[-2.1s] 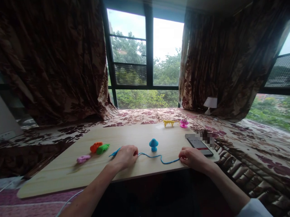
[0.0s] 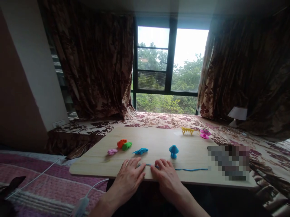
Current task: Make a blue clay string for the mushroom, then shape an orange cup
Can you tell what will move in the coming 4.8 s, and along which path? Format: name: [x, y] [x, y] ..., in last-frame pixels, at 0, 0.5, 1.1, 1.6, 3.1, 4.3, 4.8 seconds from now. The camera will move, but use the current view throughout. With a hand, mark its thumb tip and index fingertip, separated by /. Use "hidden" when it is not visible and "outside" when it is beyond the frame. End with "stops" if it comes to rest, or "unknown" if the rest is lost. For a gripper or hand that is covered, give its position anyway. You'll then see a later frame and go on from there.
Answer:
blue clay string: [177, 169] [174, 165] [175, 167] [170, 164] [181, 166] stops
left hand: [143, 171]/[147, 164] [138, 168]/[142, 159] [143, 170]/[146, 162] [139, 168]/[142, 167] [180, 176]/[181, 166] [180, 177]/[180, 166] [180, 179]/[181, 165]
right hand: [157, 175]/[150, 167] [156, 171]/[152, 166] [158, 174]/[153, 169] [197, 179]/[185, 169] [187, 176]/[185, 169] [189, 174]/[184, 169] [189, 175]/[182, 167]

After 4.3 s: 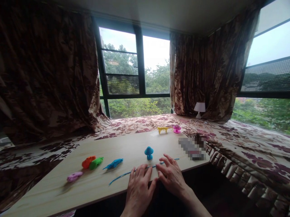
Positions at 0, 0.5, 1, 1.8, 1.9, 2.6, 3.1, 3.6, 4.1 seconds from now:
blue clay string: [154, 166] [154, 167] [154, 168] [156, 169] [157, 170] [157, 169] [148, 169] [127, 176] [148, 171]
left hand: [153, 178]/[154, 168] [154, 179]/[154, 166] [153, 181]/[154, 166] [156, 181]/[157, 164] [157, 181]/[158, 165] [160, 178]/[159, 163] [115, 178]/[117, 177] [107, 182]/[110, 187] [105, 179]/[111, 179]
right hand: [161, 172]/[157, 168] [161, 173]/[156, 168] [162, 175]/[156, 167] [168, 171]/[158, 166] [171, 169]/[160, 162] [178, 157]/[177, 159] [179, 154]/[176, 154] [132, 172]/[129, 173] [120, 176]/[117, 179]

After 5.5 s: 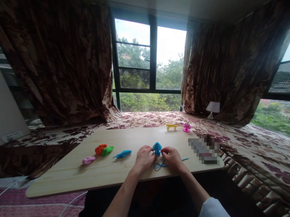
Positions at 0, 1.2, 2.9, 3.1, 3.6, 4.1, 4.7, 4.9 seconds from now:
blue clay string: [158, 166] [158, 167] [160, 165] [161, 165] [165, 162] [172, 150] [175, 152] [176, 154]
blue clay mushroom: [157, 148] [157, 148] [149, 144] stops
left hand: [156, 154]/[156, 152] [156, 154]/[157, 153] [147, 150]/[145, 145] [144, 152]/[144, 145] [146, 155]/[146, 150] [143, 159]/[143, 156] stops
right hand: [164, 152]/[160, 152] [163, 157]/[159, 154] [188, 160]/[185, 160] [187, 159]/[185, 161] [187, 149]/[186, 150] [191, 137]/[188, 137] [206, 145]/[202, 144] [209, 146]/[207, 146]

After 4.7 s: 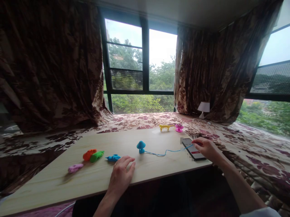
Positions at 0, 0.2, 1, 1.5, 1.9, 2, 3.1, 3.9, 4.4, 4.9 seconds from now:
blue clay string: [166, 153] [167, 155] [170, 159] [171, 159] [164, 163] [165, 163] [170, 158] stops
elongated blue clay lump: [114, 158] [114, 158] [114, 158] [114, 158] [114, 158] [114, 158] [137, 173] [120, 156] [117, 161] [117, 161]
small blue clay piece: hidden hidden hidden hidden hidden hidden hidden [164, 155] [145, 171] [144, 173]
left hand: [135, 163]/[135, 160] [135, 163]/[136, 160] [134, 164]/[136, 161] [142, 160]/[144, 157] [145, 160]/[146, 163] [144, 163]/[146, 166] [142, 173]/[143, 166] [124, 155]/[123, 153] [145, 172]/[145, 165] [146, 175]/[146, 170]
right hand: [195, 144]/[192, 143] [198, 145]/[196, 145] [166, 150]/[164, 151] [168, 151]/[167, 151] [166, 156]/[165, 157] [167, 157]/[164, 157] [144, 170]/[141, 168] [166, 155]/[162, 153] [149, 170]/[147, 169] [147, 178]/[143, 172]

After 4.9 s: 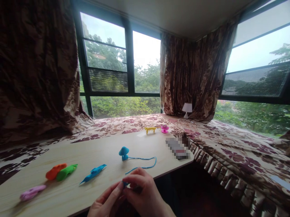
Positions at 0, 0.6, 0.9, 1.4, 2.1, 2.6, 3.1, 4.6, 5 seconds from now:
elongated blue clay lump: [94, 174] [94, 174] [94, 174] [104, 178] [110, 182] [93, 169] [90, 172] stops
small blue clay piece: [125, 184] [120, 178] [118, 174] [114, 170] [128, 165] [137, 163] [119, 184] [119, 196] [116, 194]
left hand: [126, 186]/[128, 180] [122, 186]/[129, 184] [111, 180]/[120, 177] [104, 180]/[109, 172] [114, 181]/[118, 180] [94, 168]/[98, 160] [120, 188]/[122, 181] [119, 194]/[124, 188] [117, 190]/[120, 186]
right hand: [127, 189]/[123, 183] [124, 190]/[119, 191] [122, 185]/[118, 186] [118, 173]/[111, 173] [120, 179]/[114, 179] [139, 162]/[138, 158] [122, 184]/[121, 183] [122, 202]/[112, 193] [120, 195]/[111, 192]

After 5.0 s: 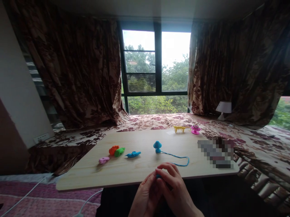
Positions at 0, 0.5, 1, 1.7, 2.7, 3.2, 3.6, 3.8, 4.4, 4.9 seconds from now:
left hand: [158, 174]/[160, 171] [157, 173]/[158, 171] [154, 172]/[160, 168] [141, 169]/[157, 159] [135, 168]/[148, 157] [135, 180]/[146, 165] [138, 167]/[151, 155] [138, 167]/[156, 158] [160, 178]/[161, 169] [160, 179]/[161, 173]
right hand: [162, 178]/[155, 173] [161, 174]/[155, 171] [162, 172]/[155, 160] [151, 179]/[147, 163] [137, 207]/[137, 177] [138, 201]/[137, 172] [141, 203]/[137, 178] [148, 183]/[145, 166] [166, 170]/[159, 164] [166, 179]/[160, 175]

